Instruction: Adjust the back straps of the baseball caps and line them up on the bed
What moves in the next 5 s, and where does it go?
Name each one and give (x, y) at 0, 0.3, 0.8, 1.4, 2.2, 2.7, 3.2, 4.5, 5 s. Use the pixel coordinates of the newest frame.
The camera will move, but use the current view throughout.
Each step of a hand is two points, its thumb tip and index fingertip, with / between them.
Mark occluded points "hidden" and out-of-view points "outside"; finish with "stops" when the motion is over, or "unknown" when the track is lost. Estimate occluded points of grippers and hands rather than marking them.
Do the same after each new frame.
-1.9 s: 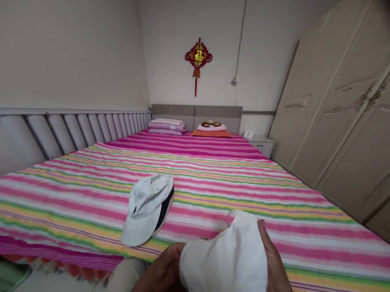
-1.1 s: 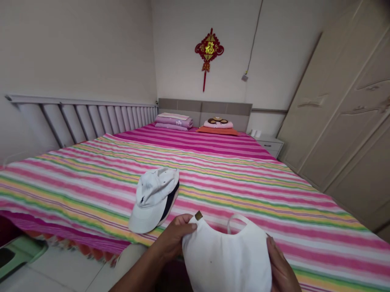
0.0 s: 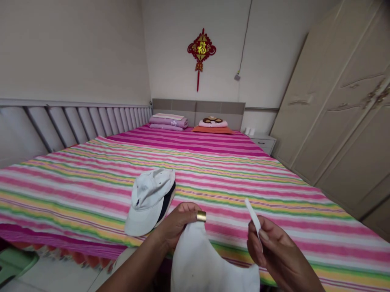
white cap with CK logo: (206, 265) (206, 265) (211, 264) (210, 265) (211, 264) (211, 266) (212, 267) (214, 268) (217, 270)
left hand: (204, 216)/(200, 218) (215, 218)/(211, 220) (219, 230)/(217, 216) (209, 214)/(211, 210) (214, 222)/(214, 212) (215, 225)/(215, 217) (216, 227)/(217, 221) (203, 208)/(219, 222) (220, 229)/(219, 233)
right hand: (257, 229)/(254, 233) (226, 219)/(230, 230) (220, 216)/(226, 227) (225, 216)/(230, 232) (221, 217)/(227, 231) (224, 224)/(228, 237) (225, 229)/(229, 227) (224, 227)/(229, 240) (224, 230)/(233, 242)

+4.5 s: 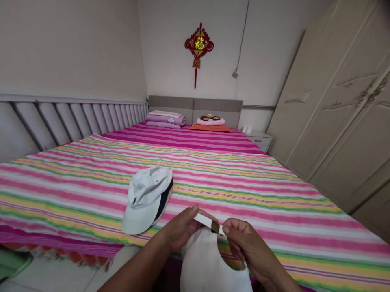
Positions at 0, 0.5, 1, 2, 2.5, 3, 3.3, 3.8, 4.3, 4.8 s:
white cap with CK logo: (211, 264) (214, 266) (217, 271) (219, 274) (219, 273) (221, 273) (221, 274) (220, 274) (220, 274) (224, 271)
left hand: (201, 205)/(216, 219) (218, 226)/(216, 230) (218, 228)/(215, 231) (220, 229)/(213, 230) (218, 227)/(214, 229) (215, 225)/(210, 227) (216, 228)/(211, 229) (215, 230)/(210, 229) (219, 230)/(216, 236) (216, 227)/(212, 230)
right hand: (222, 224)/(226, 236) (221, 226)/(230, 238) (222, 225)/(229, 235) (222, 226)/(227, 235) (220, 223)/(227, 234) (220, 226)/(220, 225) (217, 233)/(212, 230) (217, 235)/(210, 231) (222, 229)/(217, 227) (240, 217)/(231, 226)

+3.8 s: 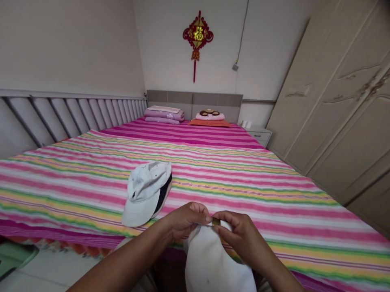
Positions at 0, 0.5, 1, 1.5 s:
white cap with CK logo: (216, 262) (216, 262) (220, 259) (231, 244)
left hand: (212, 221)/(208, 221) (216, 221)/(214, 227) (213, 218)/(209, 222) (193, 200)/(202, 206)
right hand: (214, 226)/(207, 222) (218, 220)/(215, 219) (237, 209)/(228, 218) (253, 201)/(250, 201)

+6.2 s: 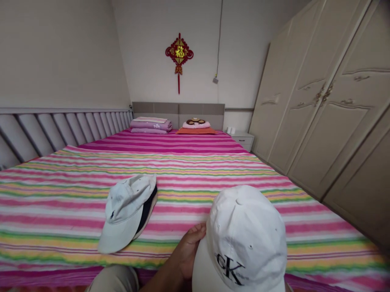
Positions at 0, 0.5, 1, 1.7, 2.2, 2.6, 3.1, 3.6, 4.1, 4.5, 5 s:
white cap with CK logo: (244, 242) (241, 242) (216, 231) (205, 227) (193, 237) (200, 230) (209, 230) (214, 232) (220, 232) (226, 233) (255, 206)
left hand: (210, 230)/(214, 226) (208, 231)/(211, 229) (193, 215)/(203, 215) unknown

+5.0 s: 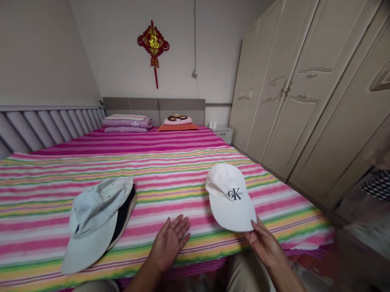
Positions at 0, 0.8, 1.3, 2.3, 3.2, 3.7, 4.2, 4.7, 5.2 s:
white cap with CK logo: (230, 195) (231, 177) (231, 180) (228, 184) stops
pale blue-gray cap with small dark logo: (96, 221) (96, 221) (96, 221) (96, 221) (96, 221) (93, 220) (108, 210) (168, 227) (174, 240)
left hand: (171, 217)/(181, 215) (176, 228)/(182, 226) (176, 229)/(181, 227) (178, 233)/(180, 231) (85, 265)/(84, 267) (77, 261)/(71, 259) (110, 258)/(106, 237) (142, 270)/(158, 256) (133, 237)/(151, 226)
right hand: (248, 220)/(249, 206) (243, 193)/(243, 186) (251, 192)/(248, 192) (234, 208)/(239, 205) unknown

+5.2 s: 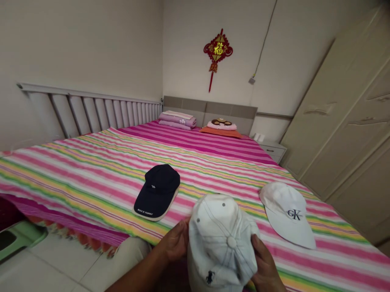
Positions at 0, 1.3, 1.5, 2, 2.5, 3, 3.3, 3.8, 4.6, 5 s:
pale blue-gray cap with small dark logo: (221, 243) (220, 268) (220, 270) (207, 273) (207, 272) (204, 278) (206, 274) (205, 273) (208, 278) (210, 284)
left hand: (187, 220)/(199, 219) (201, 219)/(201, 216) (202, 218)/(201, 216) (212, 225)/(207, 219) (225, 219)/(220, 213) (219, 234)/(218, 219) (211, 216)/(216, 213) (214, 216)/(217, 212) (222, 228)/(220, 217) (226, 235)/(225, 221)
right hand: (252, 234)/(236, 231) (268, 268)/(248, 258) (271, 271)/(250, 259) (267, 244)/(248, 232) (262, 242)/(255, 244) (256, 237)/(250, 240) (243, 228)/(243, 238) (237, 228)/(239, 242) (234, 232)/(234, 244) (233, 236)/(231, 244)

